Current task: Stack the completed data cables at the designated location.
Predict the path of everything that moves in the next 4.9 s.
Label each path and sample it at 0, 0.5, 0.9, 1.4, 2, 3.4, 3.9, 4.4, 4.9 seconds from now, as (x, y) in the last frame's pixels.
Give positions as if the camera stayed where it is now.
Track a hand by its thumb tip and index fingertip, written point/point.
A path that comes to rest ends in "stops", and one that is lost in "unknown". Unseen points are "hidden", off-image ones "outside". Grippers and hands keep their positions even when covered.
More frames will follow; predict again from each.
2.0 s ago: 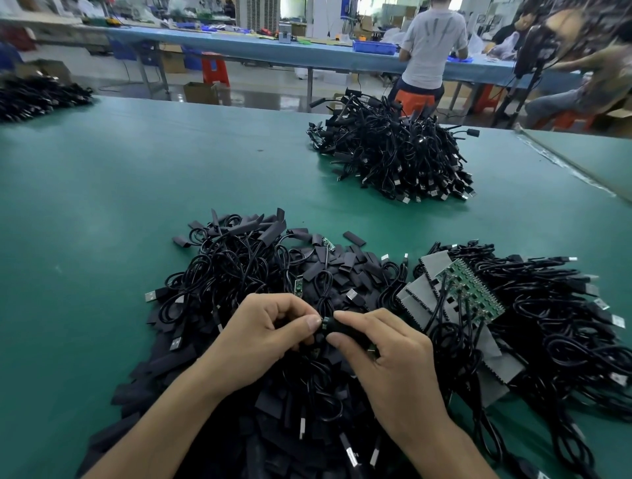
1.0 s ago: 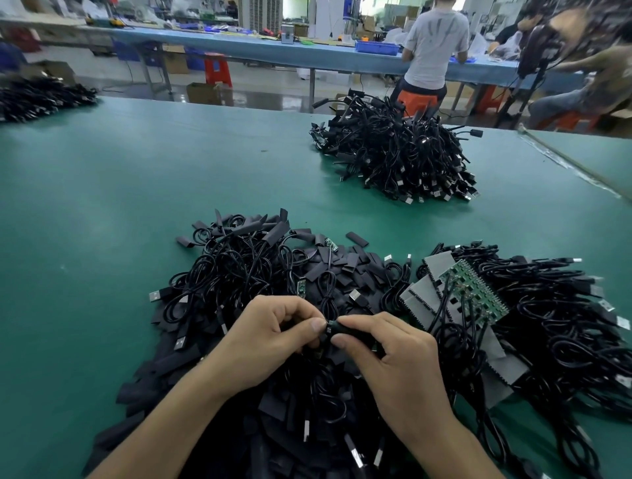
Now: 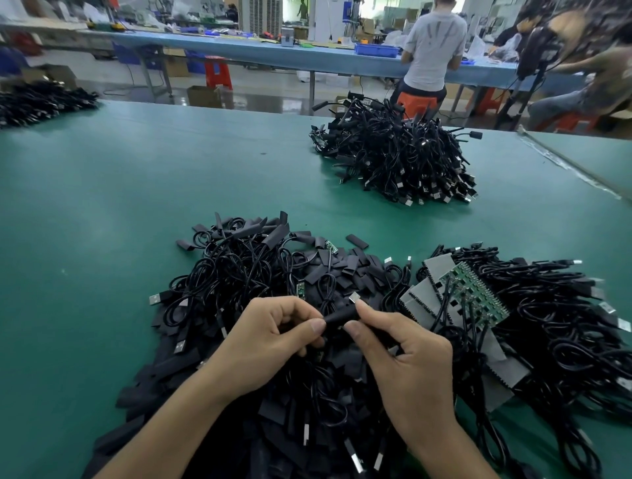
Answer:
black USB cable with small circuit board: (325, 323) (344, 294) (240, 215) (221, 200) (260, 236) hidden hidden hidden hidden
black heat-shrink sleeve: (342, 316) (387, 284) (247, 170) (218, 145) hidden hidden hidden hidden hidden
black USB cable with small circuit board: hidden hidden hidden hidden hidden (314, 293) (310, 291) (309, 278) (314, 294)
left hand: (322, 323)/(326, 330) (341, 308)/(333, 306) (246, 219)/(254, 242) (229, 204)/(246, 224) (256, 237)/(258, 228) (306, 277)/(305, 302) (307, 294)/(316, 298) (294, 276)/(303, 281) (302, 276)/(301, 306)
right hand: (350, 328)/(356, 296) (404, 292)/(415, 286) (317, 332)/(314, 311) (314, 333)/(306, 329) (323, 300)/(309, 286) (359, 341)/(358, 313) (367, 311)/(360, 299) (334, 336)/(346, 316) (362, 313)/(357, 311)

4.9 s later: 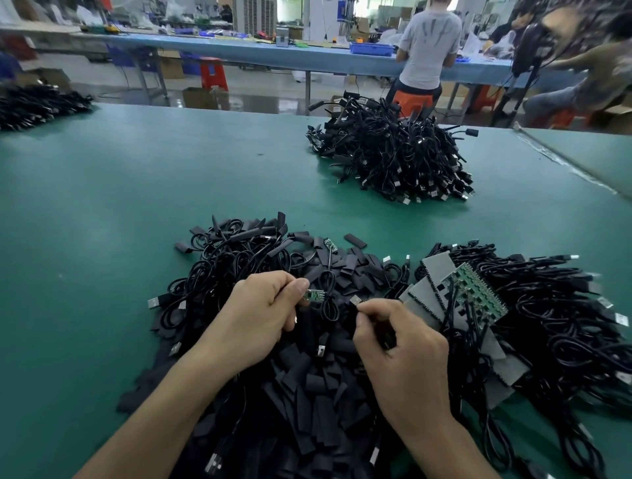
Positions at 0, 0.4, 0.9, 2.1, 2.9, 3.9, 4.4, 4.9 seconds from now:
black USB cable with small circuit board: (314, 295) (306, 281) (304, 271) (317, 285) (323, 314) (326, 319) stops
black heat-shrink sleeve: (379, 326) (371, 327) (344, 318) (356, 328) (357, 325) stops
left hand: (302, 277)/(301, 308) (309, 288)/(319, 308) (333, 315)/(301, 309) (317, 284)/(322, 326) (310, 301)/(332, 314) (325, 303)/(318, 315) stops
right hand: (362, 314)/(357, 312) (358, 320)/(349, 303) (348, 322)/(350, 312) (337, 333)/(342, 306) stops

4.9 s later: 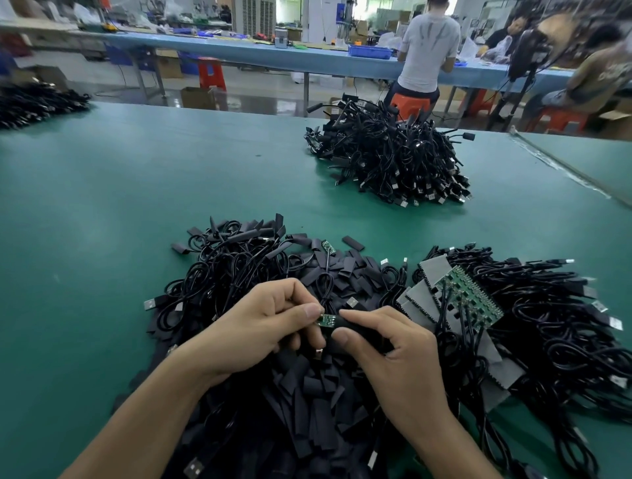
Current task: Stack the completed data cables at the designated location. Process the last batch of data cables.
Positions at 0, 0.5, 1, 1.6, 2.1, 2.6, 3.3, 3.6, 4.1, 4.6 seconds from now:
black USB cable with small circuit board: (327, 321) (326, 324) (321, 335) (323, 323) (325, 326) (324, 325) (324, 326) (323, 327) (325, 316) (323, 299)
black heat-shrink sleeve: (357, 329) (355, 332) (348, 341) (353, 334) (355, 336) (355, 335) (355, 338) (353, 340) (357, 331) (359, 319)
left hand: (322, 306)/(313, 316) (322, 311)/(314, 316) (322, 320)/(312, 324) (320, 307)/(311, 316) (323, 311)/(311, 316) (322, 307)/(311, 315) (325, 309)/(312, 314) (325, 310)/(312, 314) (327, 321)/(318, 306) (311, 300)/(307, 296)
right hand: (336, 333)/(337, 308) (334, 338)/(337, 312) (324, 345)/(328, 322) (330, 333)/(332, 312) (331, 340)/(334, 315) (330, 340)/(334, 308) (327, 350)/(339, 330) (327, 350)/(338, 332) (332, 340)/(341, 322) (347, 321)/(338, 312)

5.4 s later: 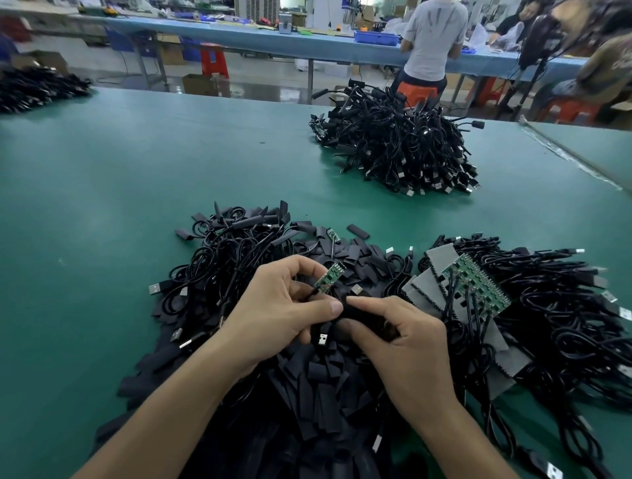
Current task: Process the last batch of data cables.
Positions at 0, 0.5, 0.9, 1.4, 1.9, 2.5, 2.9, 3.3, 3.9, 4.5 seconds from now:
black USB cable with small circuit board: (329, 278) (303, 258) (334, 291) (334, 304) stops
black heat-shrink sleeve: (361, 315) (366, 306) (369, 304) (363, 313) (360, 309) (360, 313) (360, 313) (359, 313) (354, 321) (355, 319)
left hand: (339, 305)/(325, 280) (310, 262)/(339, 274) (324, 287)/(326, 286) (329, 287)/(333, 300) stops
right hand: (341, 325)/(344, 297) (358, 310)/(356, 295) (361, 308)/(360, 293) (349, 317)/(348, 296) (351, 316)/(348, 295) (348, 322)/(350, 296) (348, 319)/(350, 295) (349, 317)/(348, 296) (341, 324)/(345, 301) (343, 319)/(346, 301)

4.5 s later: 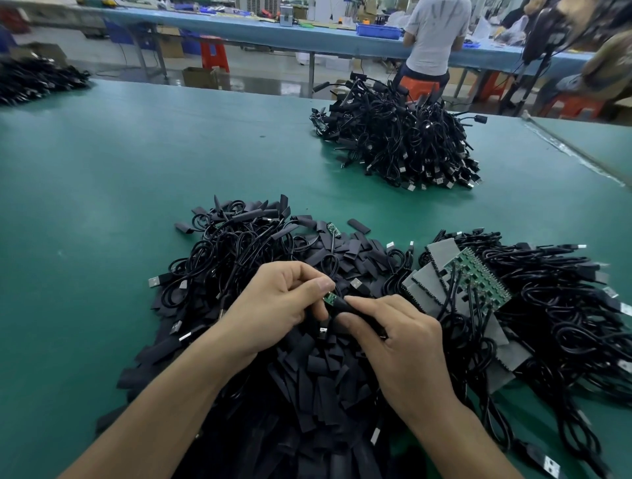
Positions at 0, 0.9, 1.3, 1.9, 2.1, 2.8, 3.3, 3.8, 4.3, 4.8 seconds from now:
black USB cable with small circuit board: (329, 298) (330, 308) (327, 277) (334, 277) (335, 278) (333, 294) (335, 296) (336, 301) (334, 309) (333, 307)
black heat-shrink sleeve: (354, 313) (355, 322) (388, 314) (362, 304) (362, 306) (366, 304) (365, 303) (363, 307) (357, 315) (361, 312)
left hand: (325, 279)/(328, 291) (329, 288)/(331, 297) (317, 270)/(320, 273) (341, 295)/(335, 283) (341, 294)/(333, 286) (322, 286)/(343, 294) (323, 286)/(345, 295) (334, 298)/(337, 292) (333, 307)/(335, 300) (331, 296)/(325, 302)
right hand: (342, 313)/(345, 295) (334, 324)/(339, 302) (351, 304)/(359, 293) (346, 314)/(353, 293) (344, 313)/(349, 286) (355, 314)/(359, 290) (355, 312)/(360, 287) (347, 314)/(353, 288) (344, 326)/(342, 300) (348, 319)/(350, 294)

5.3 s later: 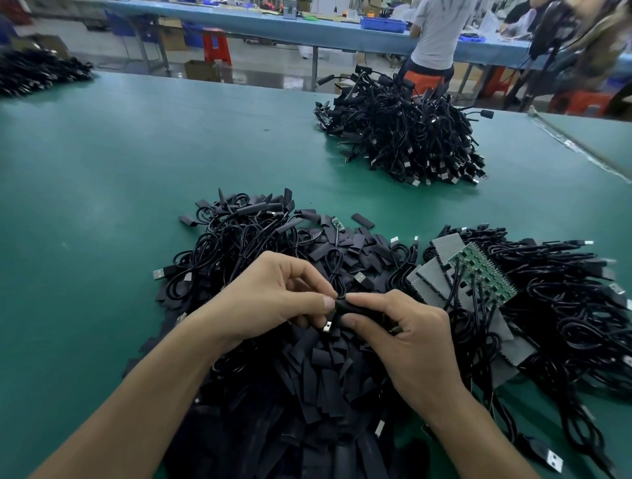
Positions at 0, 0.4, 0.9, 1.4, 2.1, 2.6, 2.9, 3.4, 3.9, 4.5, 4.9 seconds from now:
black USB cable with small circuit board: (336, 304) (338, 302) (334, 310) (341, 307) (342, 305) (345, 303) (342, 305) (340, 292) (333, 286) (345, 289) (238, 190)
black heat-shrink sleeve: (361, 310) (364, 307) (361, 313) (368, 311) (369, 311) (370, 310) (367, 312) (363, 293) (353, 281) (382, 272) (252, 156)
left hand: (331, 307)/(331, 305) (334, 300)/(330, 299) (330, 311)/(331, 297) (339, 309)/(339, 301) (339, 314)/(335, 301) (341, 309)/(335, 299) (339, 312)/(330, 297) (337, 302)/(334, 288) (333, 292)/(328, 280) (350, 309)/(344, 299) (241, 193)/(248, 231)
right hand: (345, 318)/(346, 292) (352, 311)/(353, 290) (346, 313)/(347, 296) (346, 314)/(349, 292) (348, 317)/(350, 296) (348, 314)/(353, 292) (344, 313)/(348, 294) (357, 299)/(372, 265) (364, 295)/(374, 265) (401, 275)/(401, 266) (362, 294)/(355, 285)

